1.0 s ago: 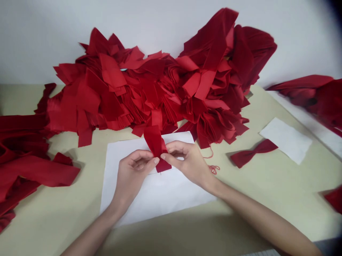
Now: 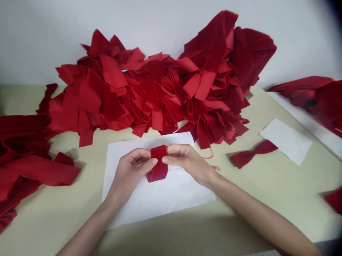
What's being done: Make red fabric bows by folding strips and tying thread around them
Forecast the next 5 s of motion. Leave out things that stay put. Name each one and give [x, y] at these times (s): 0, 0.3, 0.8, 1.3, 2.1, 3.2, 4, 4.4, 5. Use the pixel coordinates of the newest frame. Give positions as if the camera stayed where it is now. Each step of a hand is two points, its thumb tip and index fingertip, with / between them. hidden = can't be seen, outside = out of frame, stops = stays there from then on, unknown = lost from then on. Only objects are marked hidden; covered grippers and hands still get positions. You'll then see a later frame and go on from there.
red fabric strip: [159, 163] [159, 161] [170, 154] [155, 158] [185, 151] [157, 172] stops
left hand: [157, 159]/[152, 159] [157, 159]/[152, 160] [158, 165]/[160, 166] [141, 165]/[144, 157] [126, 167]/[124, 164] [149, 184]/[163, 167] [150, 183]/[160, 166] [151, 179]/[159, 165] [150, 175]/[158, 162]
right hand: [163, 160]/[175, 162] [163, 159]/[162, 160] [174, 143]/[175, 145] [180, 138]/[181, 136] [250, 115]/[247, 122] [165, 168]/[163, 170] [166, 170]/[162, 173] [163, 169]/[163, 173] [164, 167]/[165, 175]

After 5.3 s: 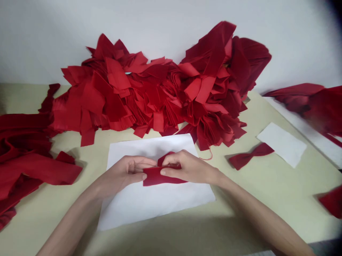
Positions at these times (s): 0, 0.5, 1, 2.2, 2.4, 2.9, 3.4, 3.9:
red fabric strip: [159, 176] [144, 172] [153, 148] [162, 145] [160, 143] [158, 145] [160, 145] [157, 150]
white paper template with guide lines: [157, 188] [157, 188] [157, 188] [157, 188] [157, 188] [155, 179] stops
left hand: [149, 177]/[158, 164] [114, 170]/[115, 156] [121, 153]/[122, 143] [131, 149]/[129, 143] [128, 148]/[126, 142] [127, 149]/[124, 144] [131, 149]/[129, 146] [125, 152]/[122, 147]
right hand: [164, 171]/[166, 175] [182, 161]/[182, 165] [186, 139]/[183, 136] [196, 139]/[200, 141] [193, 136]/[195, 139] [190, 137]/[193, 141] [191, 140]/[193, 144] [189, 143]/[193, 148]

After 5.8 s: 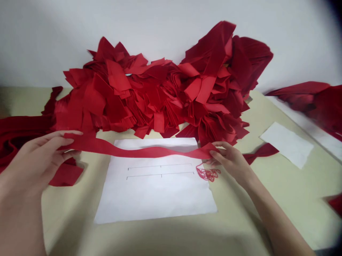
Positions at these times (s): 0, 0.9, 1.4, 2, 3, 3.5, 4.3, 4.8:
red fabric strip: [144, 151] [175, 157] [170, 158] [162, 158] stops
right hand: [208, 150]/[212, 146] [207, 151]/[208, 151] [214, 150]/[216, 150] [166, 164]/[161, 156] [168, 162]/[162, 160] [167, 164]/[163, 163] [170, 162]/[169, 166] [169, 165]/[167, 166]

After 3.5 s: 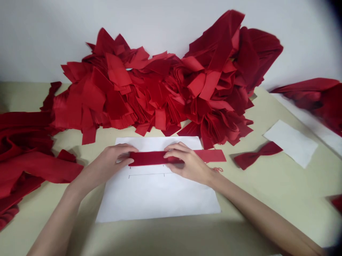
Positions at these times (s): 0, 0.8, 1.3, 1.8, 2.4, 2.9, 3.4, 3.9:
right hand: [169, 162]/[165, 161] [172, 160]/[171, 164] [171, 163]/[169, 164] [170, 163]/[168, 165] [170, 162]/[167, 165] [172, 161]/[162, 157] [170, 151]/[165, 153] [170, 157]/[161, 152]

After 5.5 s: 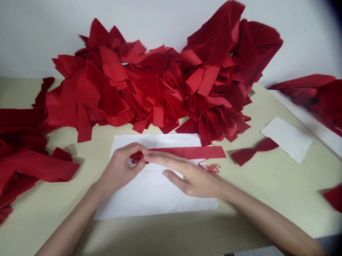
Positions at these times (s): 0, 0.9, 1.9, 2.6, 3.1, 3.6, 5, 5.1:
red fabric strip: [176, 152] [161, 153] [160, 155] [160, 155] [160, 157] [162, 156] stops
left hand: [144, 158]/[149, 156] [121, 143]/[117, 142] [121, 146]/[118, 144] [136, 149]/[134, 138] [142, 159]/[147, 144] [133, 162]/[140, 150] [128, 156]/[140, 152] [131, 156]/[140, 152]
right hand: [170, 167]/[146, 155] [181, 149]/[184, 153] [180, 150]/[182, 153] [167, 157]/[164, 141] [165, 156]/[159, 143] [165, 151]/[163, 143] [165, 149]/[164, 146] [165, 149]/[164, 146]

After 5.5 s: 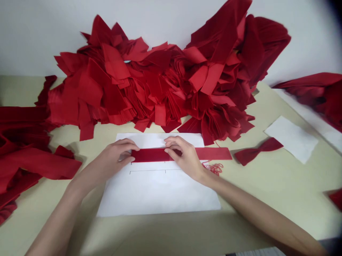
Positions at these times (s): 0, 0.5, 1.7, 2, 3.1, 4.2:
red fabric strip: [164, 154] [164, 154] [164, 154] [164, 154] [165, 154] [181, 154]
left hand: [135, 156]/[141, 152] [136, 156]/[140, 153] [135, 156]/[139, 153] [134, 156]/[139, 153] [137, 164]/[163, 162] [141, 168]/[166, 159]
right hand: [167, 149]/[167, 146] [168, 149]/[167, 145] [166, 154]/[163, 153] [167, 154]/[163, 154] [167, 155]/[167, 157] [242, 155]/[243, 157]

